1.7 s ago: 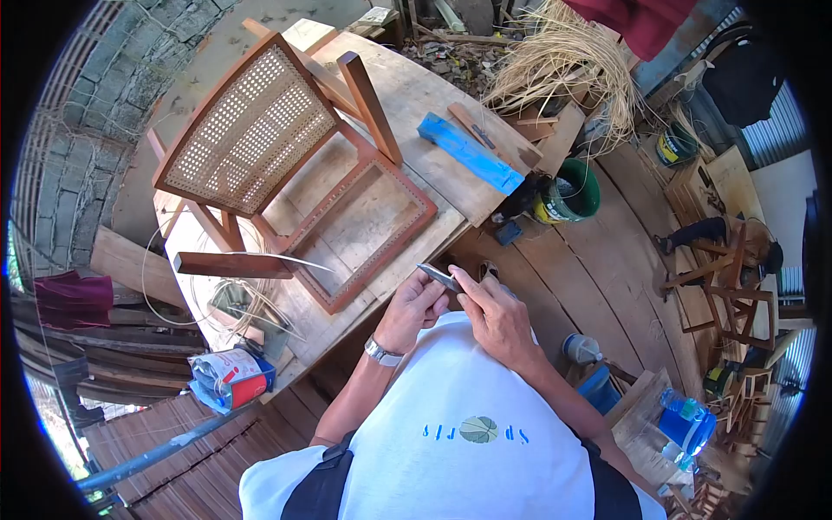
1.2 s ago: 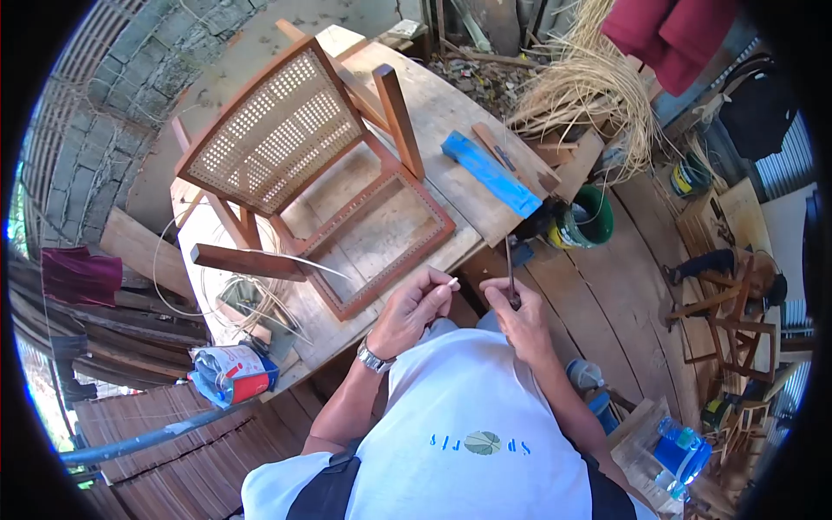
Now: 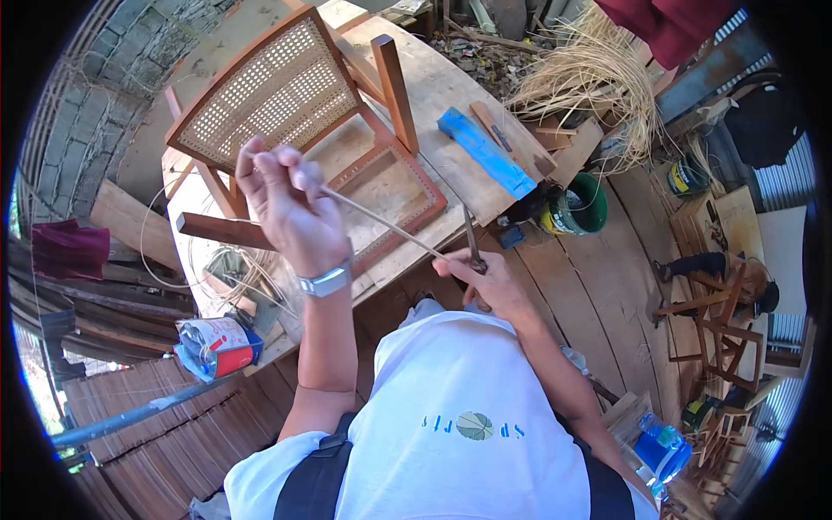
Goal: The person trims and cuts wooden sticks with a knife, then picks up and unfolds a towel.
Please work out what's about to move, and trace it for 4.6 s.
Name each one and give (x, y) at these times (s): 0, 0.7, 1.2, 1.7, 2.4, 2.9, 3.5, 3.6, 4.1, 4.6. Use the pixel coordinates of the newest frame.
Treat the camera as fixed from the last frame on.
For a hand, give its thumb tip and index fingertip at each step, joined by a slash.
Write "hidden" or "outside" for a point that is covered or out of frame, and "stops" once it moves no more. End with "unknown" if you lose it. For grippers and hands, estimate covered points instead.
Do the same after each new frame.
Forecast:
knife with wooden handle: (473, 246) (439, 281) (393, 278) (425, 255) (416, 288) (428, 289) (419, 276) (416, 274) (462, 236) (414, 285)
thin pale wooden stick: (383, 224) (355, 309) (348, 369) (378, 354) (425, 302) (431, 295) (384, 394) (381, 395) (354, 429) (421, 279)
left hand: (253, 166)/(257, 146) (351, 296)/(339, 277) (376, 324)/(375, 325) (395, 301)/(398, 297) (420, 309)/(430, 302) (433, 299)/(442, 294) (434, 283)/(435, 285) (432, 282)/(433, 284) (413, 319)/(420, 313) (418, 297)/(425, 300)
right hand: (450, 266)/(442, 264) (423, 294)/(429, 294) (394, 297)/(406, 291) (410, 271)/(409, 258) (443, 301)/(420, 268) (450, 300)/(433, 260) (446, 291)/(429, 261) (445, 290)/(427, 260) (473, 255)/(463, 225) (441, 298)/(420, 261)

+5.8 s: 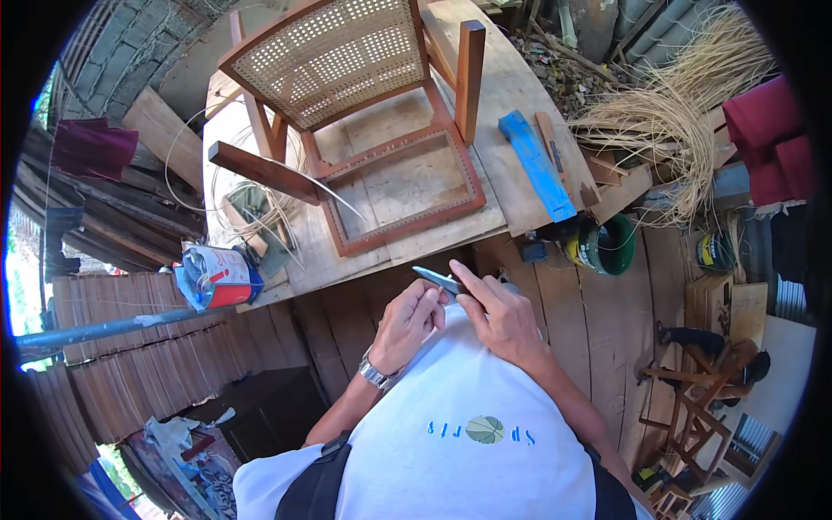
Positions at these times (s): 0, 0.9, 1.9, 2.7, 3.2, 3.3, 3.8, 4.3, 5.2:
knife with wooden handle: (445, 282) (443, 278) (440, 283) (434, 295) (458, 281) (438, 298) (443, 291) (477, 276) (449, 303)
thin pale wooden stick: (443, 292) (451, 273) (448, 278) (445, 289) (441, 302) (437, 305) (442, 302) (438, 302) (454, 297)
left hand: (433, 290)/(445, 302) (438, 281)/(447, 296) (436, 287)/(447, 302) (432, 300)/(443, 309) (434, 309)/(441, 315) (437, 307)/(442, 312) (439, 305)/(444, 311) (433, 311)/(435, 312) (442, 311)/(447, 314)
right hand: (467, 301)/(458, 263) (465, 298)/(458, 257) (463, 301)/(454, 261) (456, 313)/(451, 273) (476, 305)/(474, 268) (459, 317)/(454, 279) (464, 312)/(457, 278) (487, 296)/(489, 261) (465, 318)/(465, 279)

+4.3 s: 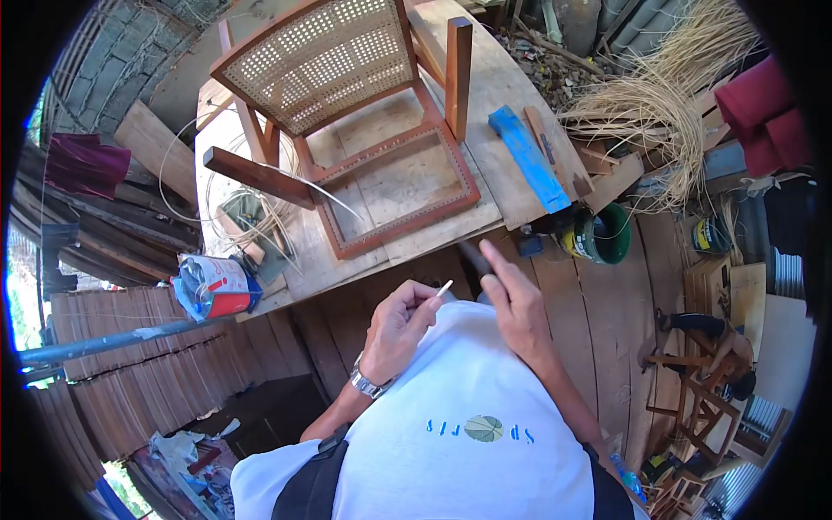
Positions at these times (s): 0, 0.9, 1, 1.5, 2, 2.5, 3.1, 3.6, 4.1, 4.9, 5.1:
knife with wooden handle: (478, 263) (453, 289) (449, 286) (461, 285) (484, 264) (508, 246) (524, 252) (536, 245) (483, 249) (414, 271) (414, 272)
thin pale wooden stick: (442, 290) (458, 284) (455, 286) (354, 377) (353, 376) (365, 361) (397, 344) (423, 343) (425, 365) (377, 367) (369, 365)
left hand: (437, 299)/(439, 301) (446, 299)/(451, 302) (446, 299)/(451, 303) (457, 304)/(454, 302) (457, 306)/(453, 302) (461, 307)/(455, 300) (479, 299)/(469, 295) (511, 297)/(499, 298) (468, 307)/(462, 312) (379, 314)/(381, 319) (373, 314)/(374, 316)
right hand: (490, 281)/(489, 247) (470, 304)/(468, 264) (470, 305)/(465, 268) (481, 306)/(481, 267) (490, 291)/(489, 256) (512, 269)/(511, 241) (501, 270)/(496, 277) (520, 257)/(521, 273) (475, 265)/(481, 273) (414, 287)/(411, 274) (416, 285)/(414, 267)

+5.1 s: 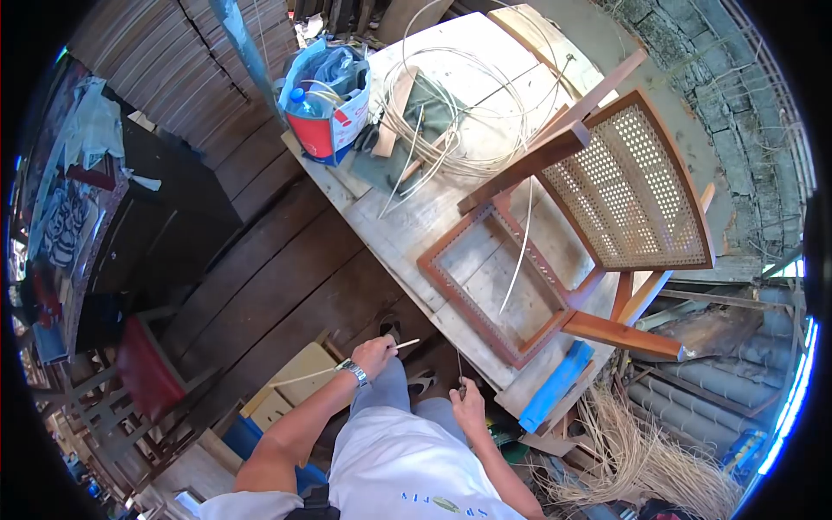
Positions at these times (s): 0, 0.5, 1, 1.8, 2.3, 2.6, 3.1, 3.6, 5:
knife with wooden handle: (462, 380) (453, 371) (462, 357) (456, 341) (455, 336) (453, 331) (452, 325) (468, 335) (544, 319)
thin pale wooden stick: (337, 368) (352, 358) (386, 355) (399, 346) (398, 346) (394, 344) (393, 352) (389, 340) (448, 319)
left hand: (396, 350)/(391, 349) (404, 345)/(403, 345) (431, 339)/(427, 339) (442, 333)/(436, 332) (439, 335)/(434, 333) (437, 330)/(433, 331) (440, 329)/(434, 329) (439, 328)/(431, 334) (447, 314)/(449, 317)
right hand: (452, 389)/(464, 375) (451, 383)/(454, 377) (463, 372)/(466, 359) (457, 359)/(462, 342) (457, 357)/(461, 337) (456, 354)/(459, 332) (456, 349)/(457, 327) (465, 347)/(471, 333) (525, 320)/(522, 322)

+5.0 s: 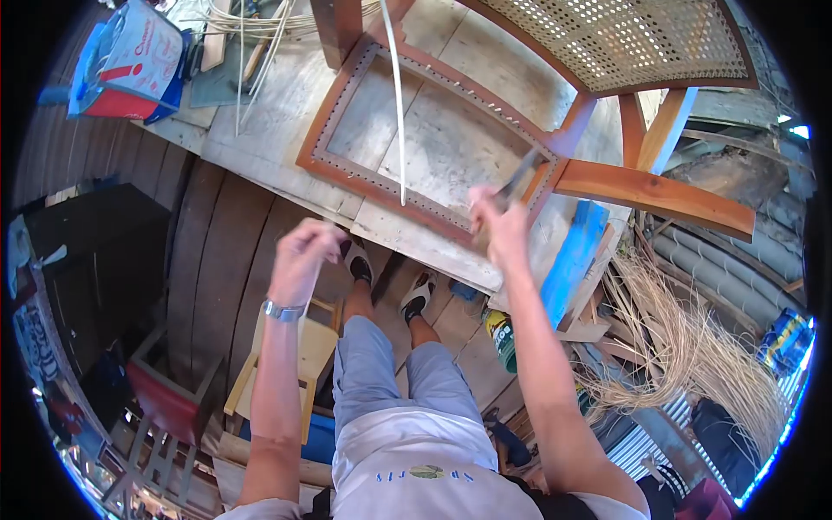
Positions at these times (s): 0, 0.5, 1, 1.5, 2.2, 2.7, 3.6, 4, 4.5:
knife with wooden handle: (510, 186) (549, 124) (551, 140) (437, 230) (399, 246) (383, 240) (380, 237) (380, 235) (376, 229)
thin pale wooden stick: (333, 238) (314, 259) (359, 244) (329, 270) (317, 282) (314, 277) (312, 273) stops
left hand: (327, 230)/(336, 233) (229, 247)/(236, 243) (276, 261)/(286, 258) (342, 284)/(323, 278) (359, 248)/(356, 244) (358, 245)/(356, 244) (355, 245)/(355, 243) stops
right hand: (475, 195)/(473, 198) (532, 131)/(532, 134) (524, 142)/(521, 150) (412, 247)/(415, 255) (405, 268)/(407, 241) (396, 269)/(391, 240) (395, 268)/(389, 239) (396, 268)/(387, 237) (395, 262)/(382, 230)

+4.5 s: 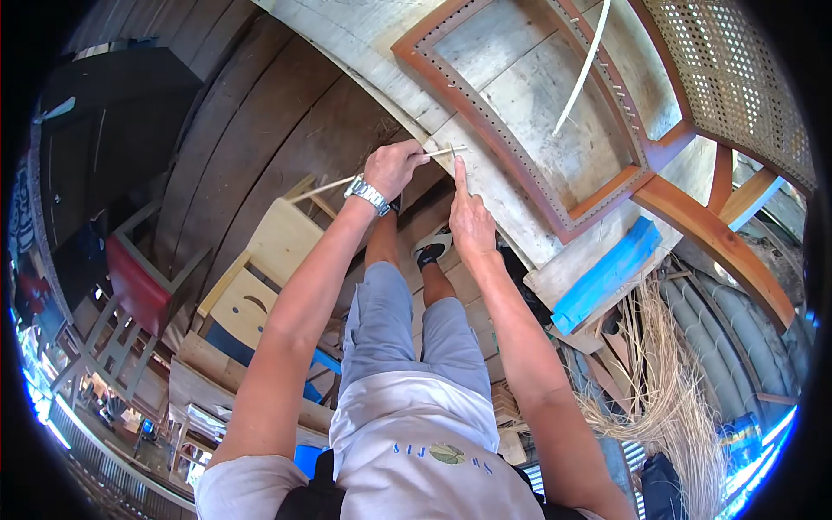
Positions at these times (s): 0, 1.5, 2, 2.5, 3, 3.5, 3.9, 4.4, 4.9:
knife with wooden handle: (454, 155) (477, 227) (621, 164) (663, 152) (654, 137) (584, 340) outside outside outside
thin pale wooden stick: (354, 178) (364, 219) (423, 158) (401, 174) (422, 161) (510, 375) outside outside outside
left hand: (425, 156)/(419, 157) (436, 251)/(421, 252) (432, 165)/(425, 178) (403, 179)/(397, 190) (421, 168)/(414, 177) (510, 390)/(516, 382) outside/(512, 515) outside outside
right hand: (460, 200)/(462, 159) (471, 268)/(467, 266) (594, 167)/(589, 165) (649, 147)/(647, 147) (645, 141)/(648, 148) (576, 390)/(603, 331) outside outside outside

